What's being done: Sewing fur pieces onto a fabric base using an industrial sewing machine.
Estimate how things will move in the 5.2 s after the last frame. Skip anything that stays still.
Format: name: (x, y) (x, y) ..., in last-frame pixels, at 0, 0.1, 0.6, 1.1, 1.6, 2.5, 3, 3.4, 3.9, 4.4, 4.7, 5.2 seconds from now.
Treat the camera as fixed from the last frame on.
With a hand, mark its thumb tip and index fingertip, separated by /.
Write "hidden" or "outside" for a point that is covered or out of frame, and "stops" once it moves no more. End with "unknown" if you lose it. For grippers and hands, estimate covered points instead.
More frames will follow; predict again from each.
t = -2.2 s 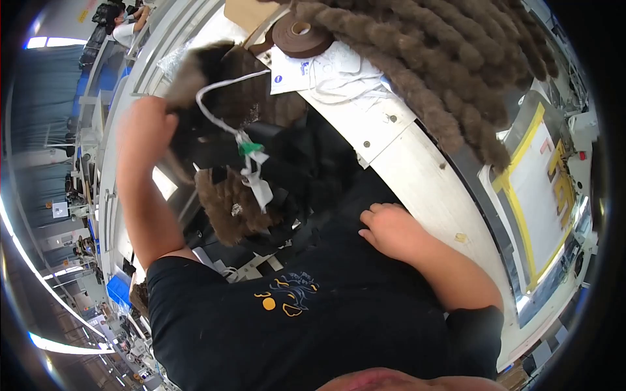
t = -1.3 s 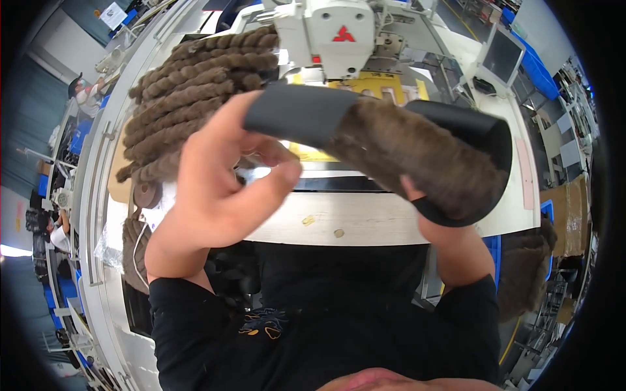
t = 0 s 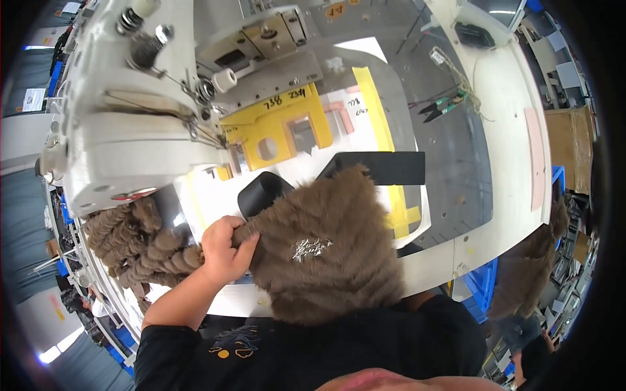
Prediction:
brown fur panel with silver logo and black straps: (325, 249) (322, 249) (329, 252) (305, 272) (310, 263) (311, 225) (309, 232) (300, 223) (302, 214) (303, 214) (299, 215) (304, 212)
left hand: (252, 233)/(242, 225) (252, 233)/(241, 227) (274, 221)/(262, 201) (237, 259)/(241, 224) (255, 211)/(251, 170) (193, 154)/(170, 138) (248, 220)/(229, 188) (236, 205)/(229, 180) (225, 182)/(212, 161) (219, 179)/(216, 181) (219, 183)/(217, 171) (238, 175)/(228, 158)
right hand: (359, 255)/(357, 262) (313, 213)/(316, 222) (417, 263)/(424, 260) (351, 190)/(342, 160) (323, 197)/(314, 177) (357, 59)/(368, 56) (368, 169)/(369, 149) (360, 164)/(361, 141) (346, 140)/(348, 119) (344, 148)/(345, 115) (344, 147)/(343, 118) (364, 134)/(351, 105)

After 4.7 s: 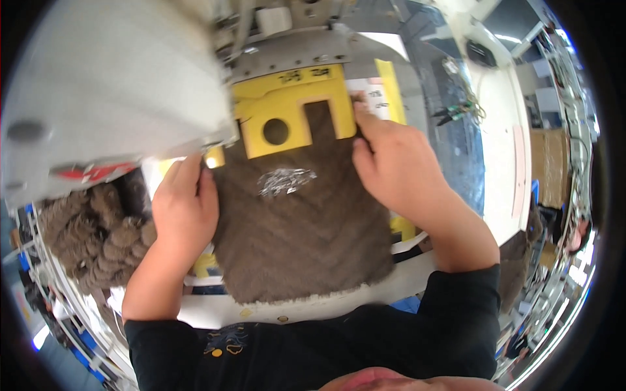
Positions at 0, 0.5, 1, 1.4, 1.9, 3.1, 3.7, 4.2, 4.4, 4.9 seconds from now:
brown fur panel with silver logo and black straps: (298, 217) (288, 220) (293, 222) (292, 219) (291, 221) (302, 191) (273, 293) stops
twisted brown fur strip: (117, 244) (117, 244) (117, 244) (117, 244) (117, 244) (105, 240) (58, 284) (172, 228) (214, 174) (205, 200)
left hand: (203, 171)/(202, 155) (227, 163)/(216, 142) (225, 168)/(214, 126) (214, 164)/(208, 129) (218, 161)/(213, 139) (111, 254)/(93, 239) (115, 318)/(83, 314) (176, 214)/(183, 165) (233, 147)/(241, 114) (250, 195)/(254, 161)
right hand: (360, 144)/(360, 112) (381, 133)/(370, 100) (389, 131)/(378, 98) (373, 130)/(365, 96) (378, 137)/(370, 98) (367, 114)/(359, 79) (300, 265)/(285, 193) unknown

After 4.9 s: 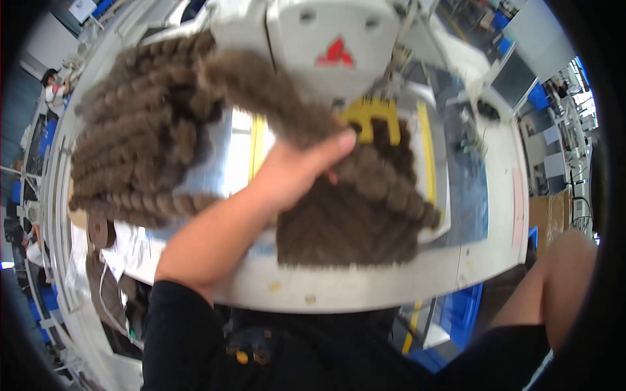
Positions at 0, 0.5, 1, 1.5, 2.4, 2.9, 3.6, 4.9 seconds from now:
twisted brown fur strip: (318, 132) (313, 131) (331, 171) (294, 203) (340, 236) (322, 235) (309, 235) (341, 230)
left hand: (347, 139)/(343, 131) (344, 149)/(358, 125) (243, 159)/(280, 83) (274, 141)/(269, 105) (343, 190)/(349, 197) (343, 178)/(352, 179) (368, 193)/(354, 188) (331, 192)/(342, 180)
right hand: (531, 200)/(499, 130) (374, 177)/(384, 88) (371, 222)/(364, 212) (320, 254)/(329, 229) (380, 198)/(382, 176) (370, 195)/(374, 180) (364, 187)/(376, 173) (346, 197)/(358, 174)

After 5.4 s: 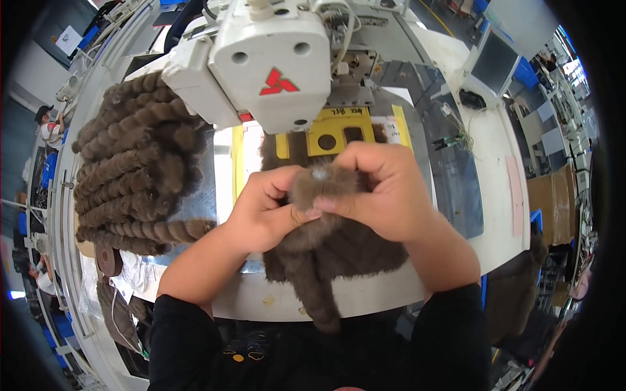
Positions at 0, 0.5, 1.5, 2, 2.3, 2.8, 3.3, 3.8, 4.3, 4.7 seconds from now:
twisted brown fur strip: (303, 259) (307, 247) (309, 245) (309, 233) (316, 231) (323, 226) (321, 224) (320, 225) (317, 224) (311, 226)
left hand: (321, 215)/(319, 197) (310, 204)/(321, 178) (331, 190)/(343, 173) (295, 189)/(309, 166) (297, 187)/(307, 163) (297, 180)/(302, 161) (299, 179)/(302, 164) (298, 177)/(302, 163) (297, 180)/(301, 161) (292, 175)/(296, 156)
right hand: (313, 202)/(331, 192) (299, 212)/(328, 194) (331, 145)/(343, 154) (306, 150)/(309, 131) (306, 145)/(314, 121) (322, 143)/(322, 124) (336, 139)/(335, 131) (336, 136)/(333, 126) (332, 161)/(311, 151) (326, 161)/(314, 153)

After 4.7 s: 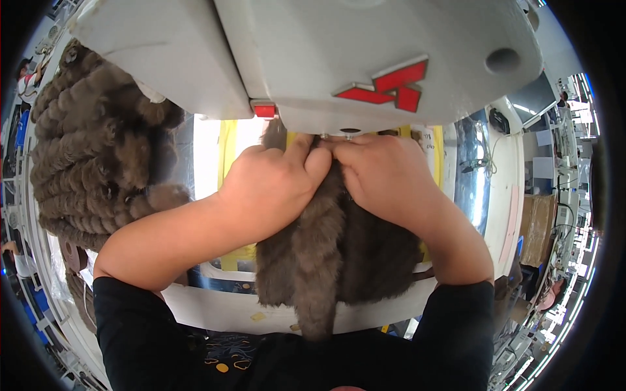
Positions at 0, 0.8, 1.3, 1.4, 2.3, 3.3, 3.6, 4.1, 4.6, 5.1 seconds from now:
twisted brown fur strip: (317, 244) (317, 242) (318, 243) (323, 246) (329, 249) (322, 242) (317, 238) (310, 237) (313, 238) (313, 244)
left hand: (298, 173)/(307, 150) (298, 178)/(304, 163) (299, 181)/(313, 157) (301, 186)/(323, 154) (319, 205)/(334, 177) (311, 180)/(318, 154) (306, 178)/(315, 152) (295, 176)/(304, 155) (289, 176)/(302, 156) (287, 187)/(304, 160)
right hand: (348, 165)/(332, 150) (350, 164)/(339, 160) (355, 164)/(341, 154) (356, 161)/(344, 152) (365, 160)/(347, 146) (358, 119)/(353, 102) (361, 119)/(355, 104) (353, 159)/(329, 149) (353, 160)/(331, 150) (349, 171)/(329, 159)

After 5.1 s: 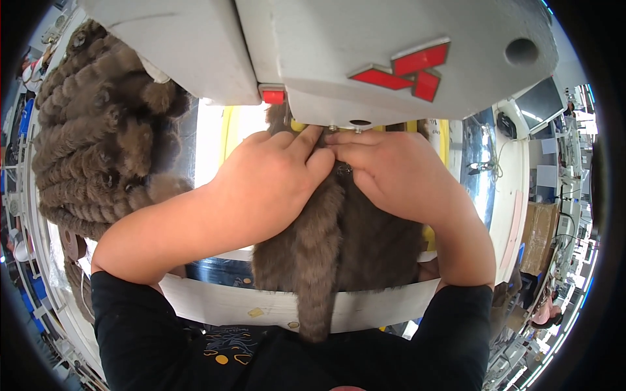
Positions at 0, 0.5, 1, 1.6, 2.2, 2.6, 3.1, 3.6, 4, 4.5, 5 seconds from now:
twisted brown fur strip: (318, 239) (316, 249) (319, 248) (315, 239) (189, 268) (221, 294) (231, 328) (262, 321) (271, 296) (264, 279) (254, 274)
left hand: (293, 180)/(312, 153) (287, 200)/(307, 174) (293, 199)/(315, 169) (310, 305)/(327, 291) (203, 308)/(174, 282) (236, 335)/(205, 321) outside/(220, 385) (265, 388)/(265, 388) (297, 379)/(284, 384) (333, 370)/(317, 340) (316, 334)/(320, 319)
right hand: (358, 165)/(338, 153) (356, 186)/(347, 180) (361, 181)/(354, 183) (355, 182)/(331, 166) (348, 251)/(329, 227) (233, 267)/(240, 287) (224, 267)/(225, 278) (254, 269)/(260, 282) (290, 358)/(302, 361) (296, 369)/(304, 361) (345, 327)/(360, 325)

